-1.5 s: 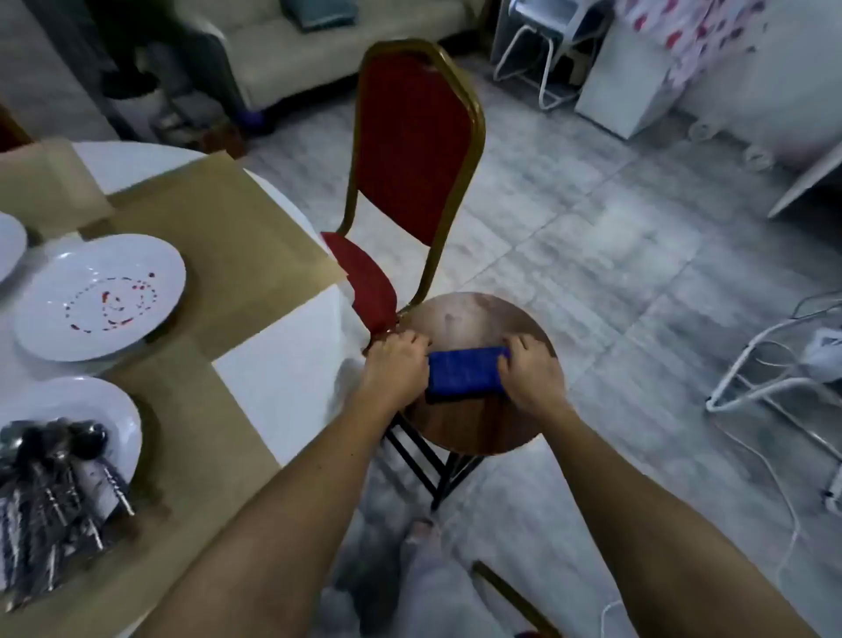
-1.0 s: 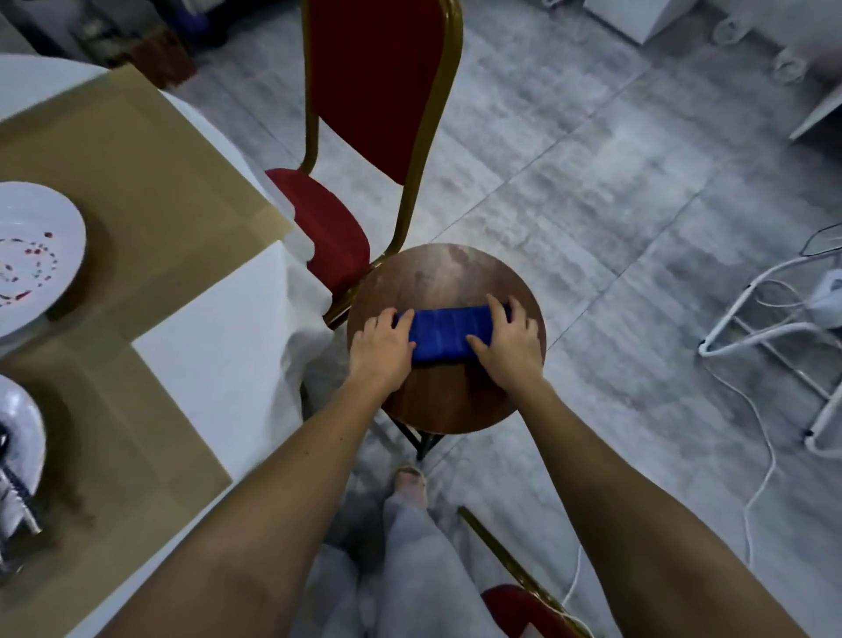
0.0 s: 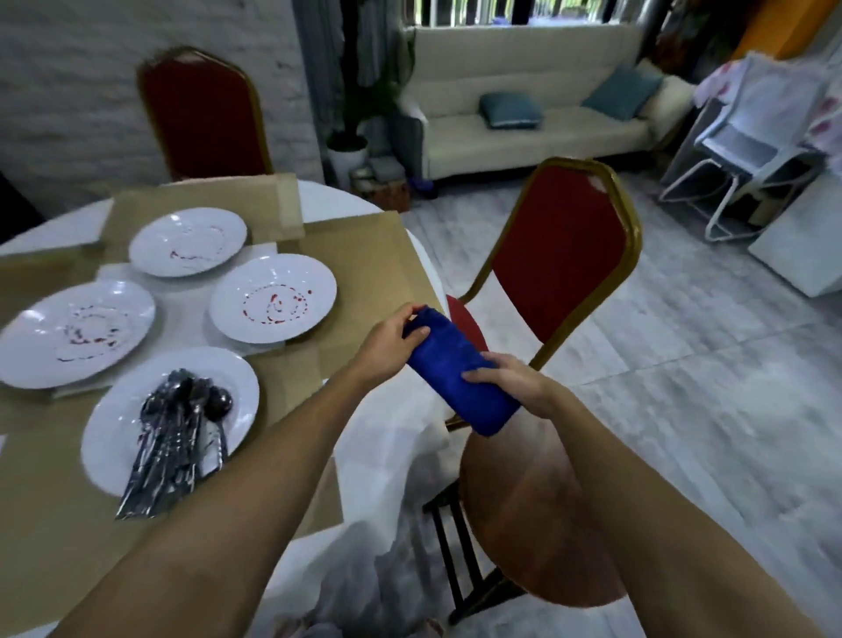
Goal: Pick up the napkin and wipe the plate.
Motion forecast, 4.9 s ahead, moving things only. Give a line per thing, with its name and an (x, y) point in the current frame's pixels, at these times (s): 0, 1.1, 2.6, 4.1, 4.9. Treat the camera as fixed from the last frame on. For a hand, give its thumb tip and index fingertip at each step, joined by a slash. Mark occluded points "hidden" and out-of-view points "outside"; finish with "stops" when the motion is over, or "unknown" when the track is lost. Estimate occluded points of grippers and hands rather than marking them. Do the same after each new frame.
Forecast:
blue folded napkin: (457, 368) (253, 317) (319, 272) (126, 148) (188, 182)
white plate: (274, 297) (274, 297) (272, 266) (196, 163) (149, 150)
left hand: (425, 328)/(427, 311) (231, 327)/(238, 301) (233, 261)/(203, 233) (40, 128)/(24, 73) outside
right hand: (458, 376)/(460, 369) (225, 285)/(234, 281) (317, 264)/(321, 265) (140, 179)/(115, 141) (202, 208)/(195, 181)

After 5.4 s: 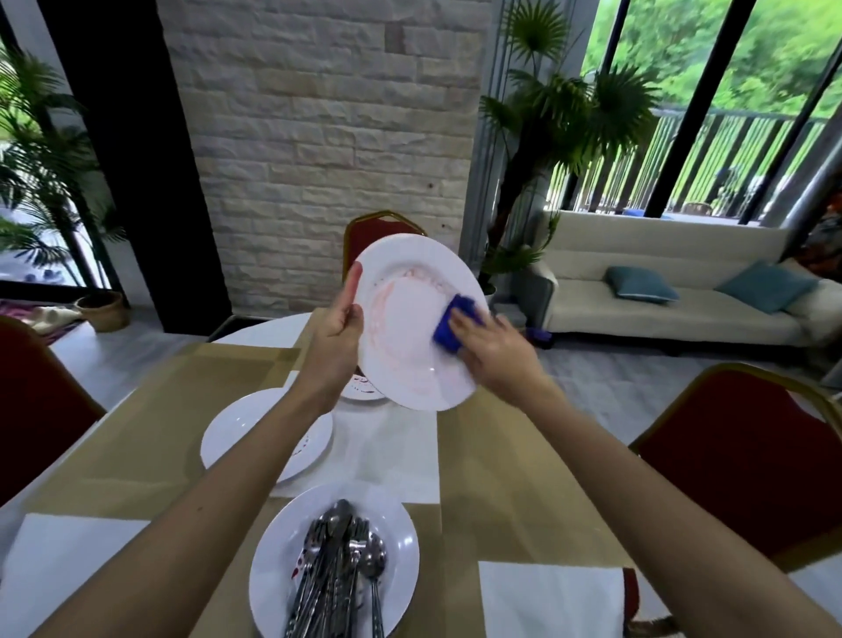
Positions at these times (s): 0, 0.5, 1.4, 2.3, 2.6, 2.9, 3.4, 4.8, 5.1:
blue folded napkin: (457, 325) (465, 320) (469, 296) (382, 339) (439, 304) (414, 385) (403, 350) (473, 314) (461, 304)
white plate: (417, 322) (416, 318) (411, 325) (416, 320) (425, 351) (394, 349) (412, 352) (384, 317) (399, 370)
left hand: (359, 300)/(359, 256) (346, 302)/(346, 259) (342, 301)/(341, 260) (344, 296)/(340, 258) (357, 318)/(358, 279) (324, 322)/(324, 281) (341, 326)/(339, 287) (314, 278)/(287, 265) (335, 317)/(359, 331)
right hand: (460, 345)/(451, 319) (462, 346)/(457, 322) (464, 324)/(456, 300) (393, 369)/(371, 335) (440, 329)/(421, 293) (436, 407)/(403, 385) (404, 369)/(389, 343) (452, 322)/(460, 304) (448, 311)/(452, 278)

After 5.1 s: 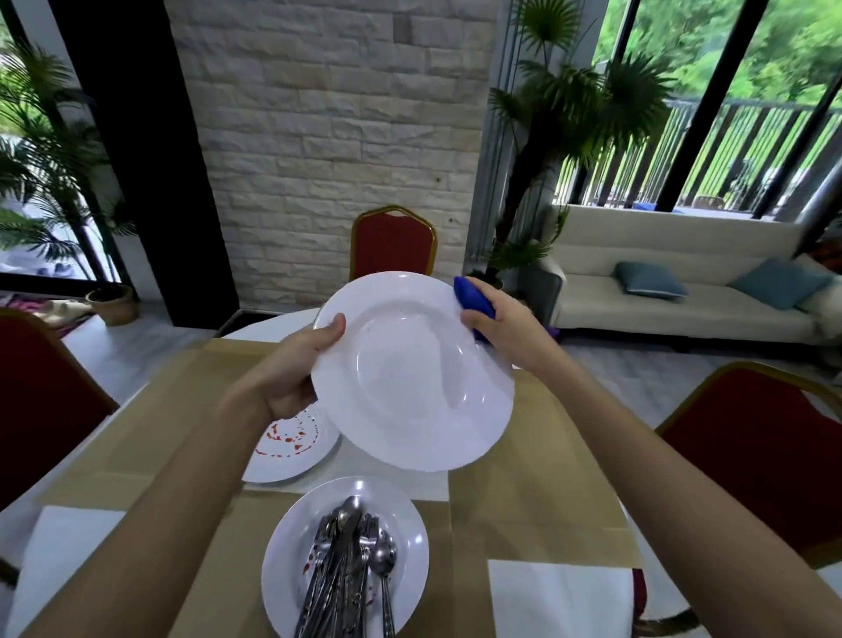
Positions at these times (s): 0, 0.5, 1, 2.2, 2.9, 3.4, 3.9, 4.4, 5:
blue folded napkin: (474, 303) (397, 362) (408, 357) (443, 355) (396, 357) (395, 367) (445, 290) (467, 301) (388, 284)
white plate: (412, 370) (417, 338) (430, 345) (395, 330) (408, 337) (415, 354) (432, 380) (391, 329) (440, 368)
left hand: (349, 317)/(372, 330) (343, 315)/(384, 317) (360, 322)/(398, 325) (332, 305)/(357, 298) (331, 310)/(365, 308) (335, 319)/(372, 324) (356, 322)/(388, 329) (350, 336)/(354, 327) (354, 338)/(376, 324)
right hand: (460, 310)/(465, 276) (386, 372)/(382, 331) (397, 376)/(388, 330) (433, 360)/(430, 331) (400, 384)/(378, 350) (397, 394)/(376, 363) (442, 312)/(425, 277) (462, 295)/(469, 290) (380, 317)/(364, 275)

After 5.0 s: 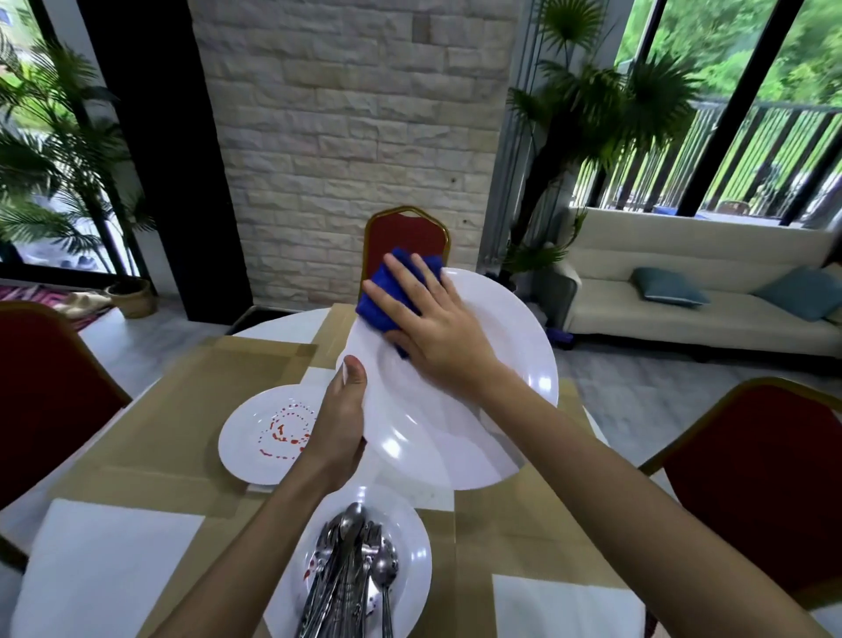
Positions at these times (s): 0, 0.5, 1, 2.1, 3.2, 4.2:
blue folded napkin: (396, 289) (389, 378) (429, 370) (444, 320) (547, 287) (470, 281)
white plate: (447, 379) (378, 346) (383, 341) (428, 391) (429, 322) (464, 390)
left hand: (358, 346)/(382, 331) (297, 327)/(334, 319) (287, 325)/(315, 324) (350, 334)/(382, 339) (342, 323)/(340, 313) (399, 341)/(419, 331)
right hand: (386, 324)/(371, 280) (394, 406)/(375, 374) (436, 391)/(418, 367) (440, 351)/(425, 312) (498, 299)/(516, 278) (461, 302)/(453, 269)

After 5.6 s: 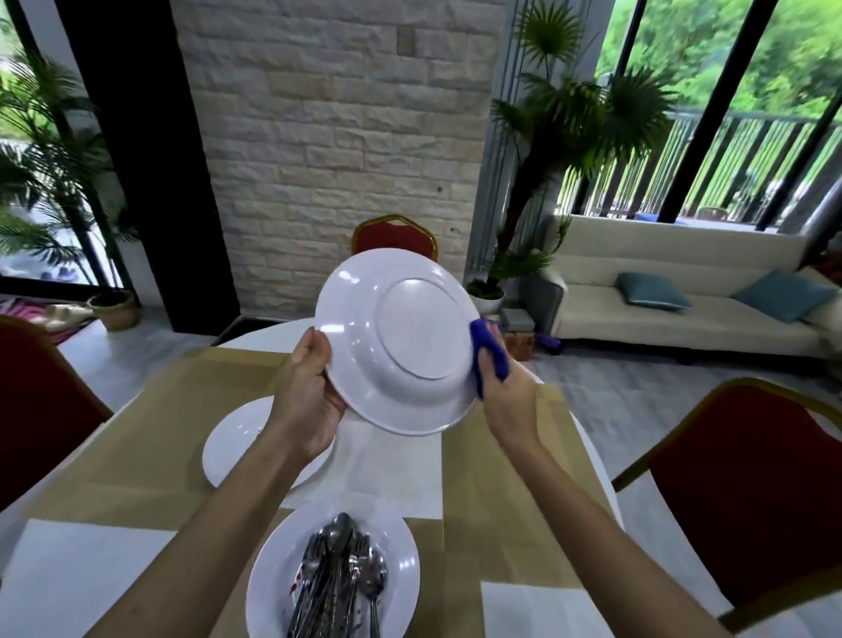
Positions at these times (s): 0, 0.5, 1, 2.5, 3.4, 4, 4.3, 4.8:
blue folded napkin: (487, 351) (507, 353) (530, 352) (521, 425) (457, 378) (421, 364) (425, 366) (406, 376)
white plate: (401, 339) (450, 386) (424, 375) (455, 469) (453, 497) stops
white plate: (364, 369) (364, 369) (364, 369) (364, 369) (364, 369) (386, 319) (380, 306) (382, 321)
left hand: (322, 328)/(345, 316) (420, 399)/(433, 391) (356, 355)/(338, 346) (411, 446)/(411, 440) (350, 390)/(348, 378) (346, 389)/(323, 367) (342, 371)/(334, 341) (341, 370)/(328, 339)
right hand: (481, 348)/(477, 341) (481, 336)/(485, 343) (497, 370)/(500, 355) (522, 447)/(514, 432) (463, 390)/(458, 364) (420, 377)/(417, 362) (419, 376)/(418, 358) (392, 404)/(391, 364)

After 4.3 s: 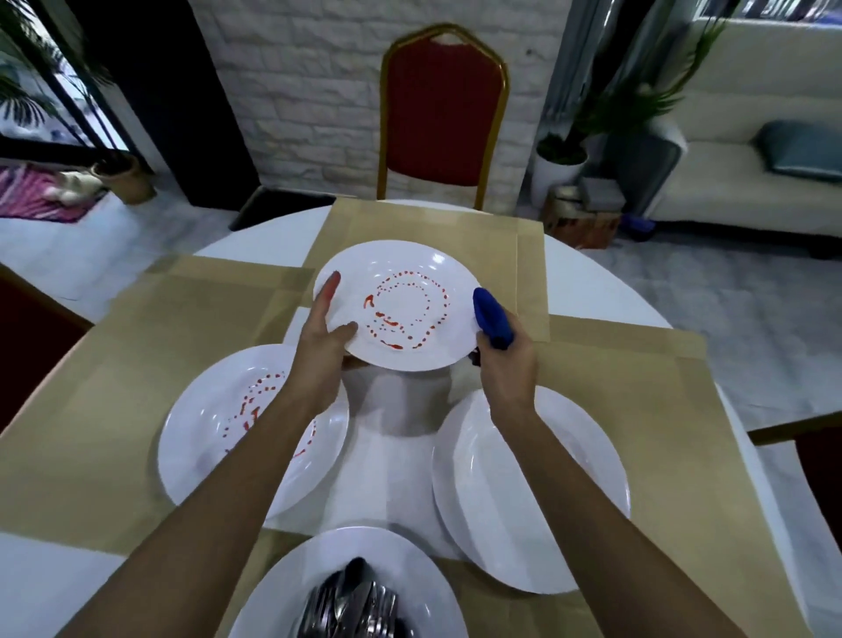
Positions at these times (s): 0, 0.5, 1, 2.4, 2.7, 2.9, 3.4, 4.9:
blue folded napkin: (492, 318) (466, 397) (550, 433) (500, 482) (540, 522) (609, 434) (533, 451) (514, 397)
white plate: (399, 304) (437, 416) outside outside outside outside outside outside
left hand: (354, 324)/(339, 274) (320, 409)/(284, 340) outside/(357, 510) (347, 637)/(327, 498) (242, 615)/(136, 520) outside/(286, 518) outside/(342, 547) outside/(336, 495)
right hand: (481, 334)/(481, 304) (435, 460)/(433, 364) (519, 465)/(521, 377) (478, 544)/(456, 441) (529, 577)/(557, 471) (568, 487)/(575, 387) (520, 493)/(529, 395) (486, 457)/(503, 312)

